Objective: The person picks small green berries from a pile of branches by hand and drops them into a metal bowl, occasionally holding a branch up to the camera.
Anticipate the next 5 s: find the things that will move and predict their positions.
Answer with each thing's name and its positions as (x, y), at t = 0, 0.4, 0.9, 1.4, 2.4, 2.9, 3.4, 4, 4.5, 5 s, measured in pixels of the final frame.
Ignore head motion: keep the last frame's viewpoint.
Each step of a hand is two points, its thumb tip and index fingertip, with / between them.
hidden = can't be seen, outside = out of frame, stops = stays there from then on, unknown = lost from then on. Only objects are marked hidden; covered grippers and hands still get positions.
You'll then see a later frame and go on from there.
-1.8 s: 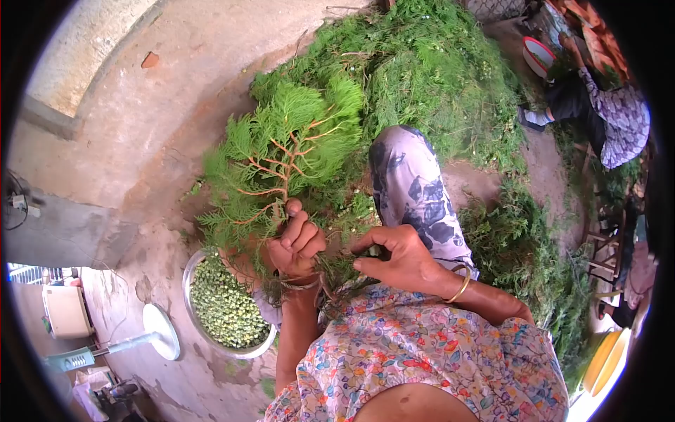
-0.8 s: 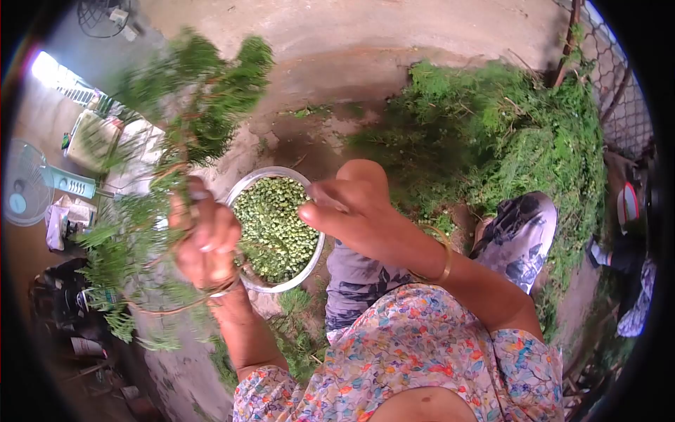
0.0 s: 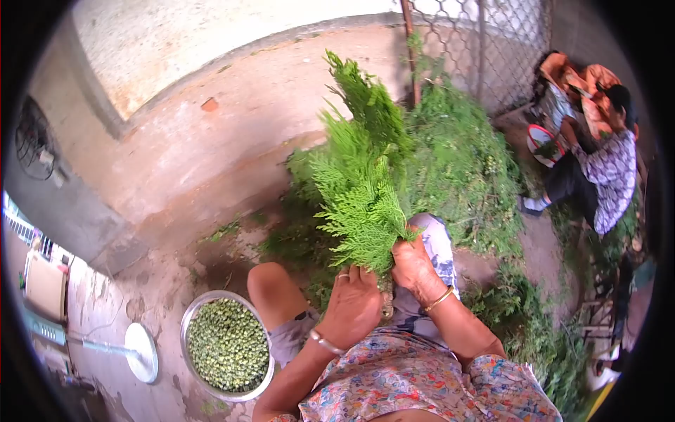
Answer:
large green cypress branch: (364, 185) (460, 176) (602, 333) hidden hidden hidden hidden hidden hidden hidden
small fan-shaped cypress sprig: hidden hidden hidden hidden (370, 249) (370, 249) (357, 236) (342, 222) (350, 194) (370, 207)
left hand: (378, 291)/(366, 272) (333, 286)/(328, 278) (357, 261)/(358, 262) (333, 250)/(333, 252) (369, 289)/(358, 287) (347, 288)/(347, 283) (354, 299)/(349, 300) (338, 240)/(341, 240) (350, 222)/(351, 224) (394, 223)/(393, 221)
right hand: (377, 238)/(373, 223) (451, 218)/(448, 216) (588, 342)/(584, 344) (522, 301)/(519, 305) (388, 174)/(386, 175) (381, 188)/(383, 188) (377, 202)/(380, 197) (375, 202)/(380, 202) (356, 206)/(365, 205) (389, 164)/(392, 167)

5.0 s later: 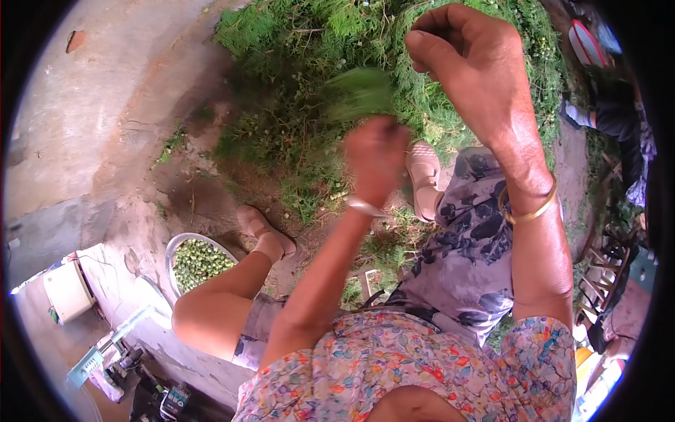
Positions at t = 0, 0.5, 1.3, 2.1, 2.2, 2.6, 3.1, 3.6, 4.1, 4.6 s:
cypress sprig with thin brown stem: hidden hidden hidden (346, 172) (334, 162) (279, 165) (290, 171) (280, 174) (291, 187) (280, 192)
handful of green berries with leaf bits: hidden (410, 80) (406, 91) (398, 79) (394, 84) (376, 96) (353, 111) (330, 127) hidden hidden
left hand: (409, 141)/(407, 132) (338, 205)/(325, 194) (375, 178)/(373, 155) (345, 170)/(345, 164) (332, 154)/(332, 146) (269, 154)/(287, 134) (290, 154)/(297, 149) (248, 140)/(291, 143) (264, 140)/(315, 160) (238, 144)/(295, 155)
right hand: (419, 30)/(429, 38) (404, 79)/(414, 65) (399, 99)/(409, 76) (398, 81)/(397, 81) (390, 67)/(379, 77) (322, 147)/(319, 137) (317, 149)/(323, 139) (316, 109)/(301, 118) (310, 182)/(312, 172) (296, 173)/(288, 163)

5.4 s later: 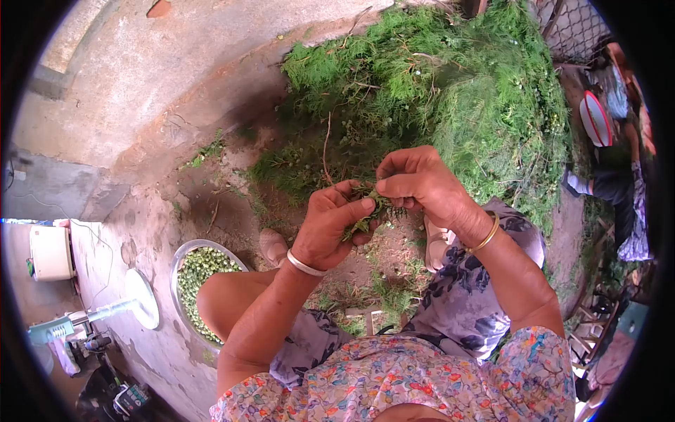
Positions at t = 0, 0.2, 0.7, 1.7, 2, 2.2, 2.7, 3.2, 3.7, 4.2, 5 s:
cypress sprig with thin brown stem: (364, 207) (360, 203) (364, 195) (355, 207) (363, 202) (365, 199) (333, 188) (349, 191) (347, 196) (362, 192) (359, 173)
handful of green berries with leaf bits: hidden (398, 176) hidden hidden (392, 187) (396, 183) (409, 169) (387, 190) (379, 189) hidden hidden
left hand: (369, 197)/(372, 190) (363, 195)/(367, 184) (372, 209)/(369, 187) (346, 182)/(359, 179) (357, 186)/(363, 182) (369, 196)/(368, 195) (321, 172)/(344, 168) (337, 179)/(362, 175) (340, 182)/(360, 184) (360, 188)/(366, 193) (356, 186)/(363, 189)
right hand: (383, 188)/(385, 188) (388, 168)/(388, 172) (372, 200)/(385, 202) (372, 200)/(367, 193) (379, 197)/(380, 187) (384, 192)/(385, 185) (401, 154)/(394, 154) (376, 191)/(377, 182) (365, 198)/(368, 187) (378, 195)/(387, 192) (369, 190)/(377, 197)

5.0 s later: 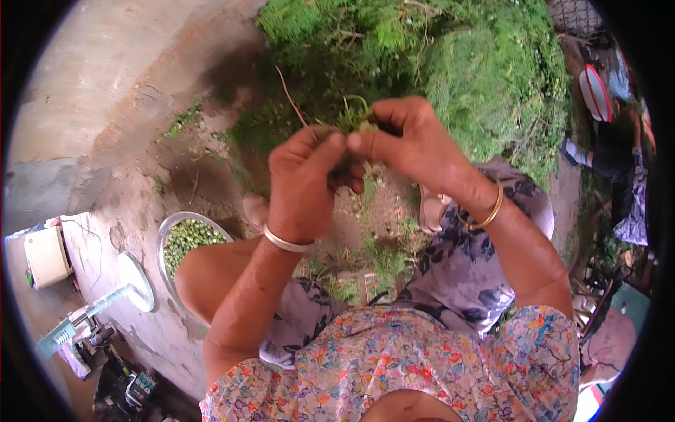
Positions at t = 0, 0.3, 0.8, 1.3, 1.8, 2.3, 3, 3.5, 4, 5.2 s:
cypress sprig with thin brown stem: (343, 121) (316, 127) (295, 126) hidden hidden hidden hidden hidden hidden hidden
handful of green berries with leaf bits: hidden hidden (399, 143) (464, 112) (480, 100) (459, 119) (487, 116) (456, 114) (461, 111) (491, 112)
small bunch of loose green berries: hidden hidden hidden hidden hidden hidden hidden (346, 208) (350, 202) (352, 180)
left hand: (340, 136)/(349, 140) (314, 134)/(323, 137) (299, 140)/(303, 137) (363, 237)/(365, 234) (377, 238)/(376, 231) (354, 229)/(351, 224) (350, 228)/(347, 229) (355, 208)/(350, 208) (352, 201)/(348, 200) (363, 181)/(359, 182)
right hand: (356, 140)/(366, 149) (367, 130)/(374, 145) (384, 133)/(386, 151) (449, 89)/(446, 103) (483, 95)/(473, 100) (465, 119)/(457, 129) (492, 76)/(469, 95) (463, 87)/(451, 107) (471, 86)/(460, 111) (483, 109)/(474, 116)

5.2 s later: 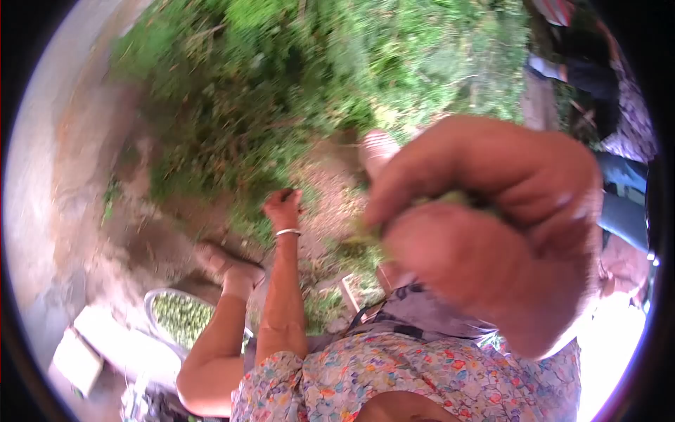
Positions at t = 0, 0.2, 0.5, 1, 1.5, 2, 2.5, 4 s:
handful of green berries with leaf bits: (438, 203) (409, 215) (455, 207) (530, 143) (559, 113) (556, 108) (539, 108) (277, 270)
small bunch of loose green berries: (286, 195) (293, 195) (305, 194) (323, 192) (340, 191) (336, 198) (331, 206) hidden
left hand: (298, 191)/(294, 193) (305, 184)/(299, 186) (317, 188)/(311, 190) (335, 188)/(331, 190) (348, 191)/(341, 188) (358, 171)/(356, 164) (335, 197)/(336, 194) (228, 235)/(228, 236)
right hand: (403, 233)/(388, 210) (393, 216)/(387, 240) (462, 229)/(448, 244) (544, 161)/(521, 175) (581, 68)/(544, 79) (575, 71)/(544, 89) (552, 62)/(518, 75) (226, 222)/(256, 207)

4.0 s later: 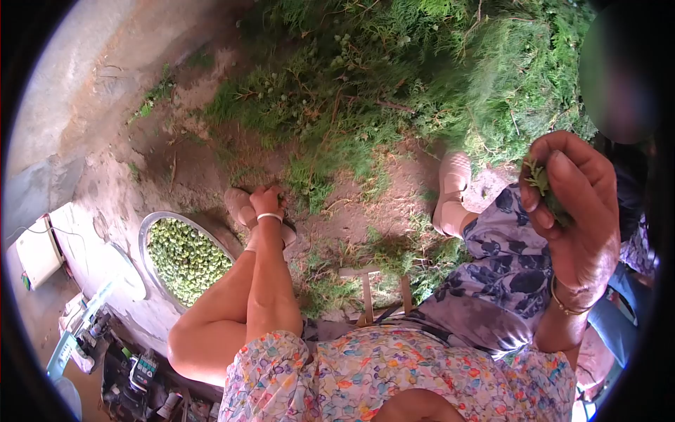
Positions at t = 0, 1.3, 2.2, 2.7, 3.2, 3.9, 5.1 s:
small bunch of loose green berries: hidden (402, 346) (385, 376) (376, 356) (388, 367) (390, 362) hidden
left hand: (277, 186)/(275, 187) (415, 326)/(421, 323) (357, 350)/(389, 346) (365, 340)/(385, 337) (386, 358)/(402, 343) (388, 355)/(406, 345) (367, 356)/(387, 338)
right hand: (555, 146)/(533, 150) (445, 334)/(447, 325) (408, 392)/(414, 391) (409, 376)/(408, 365) (418, 387)/(418, 374) (443, 380)/(443, 365) outside

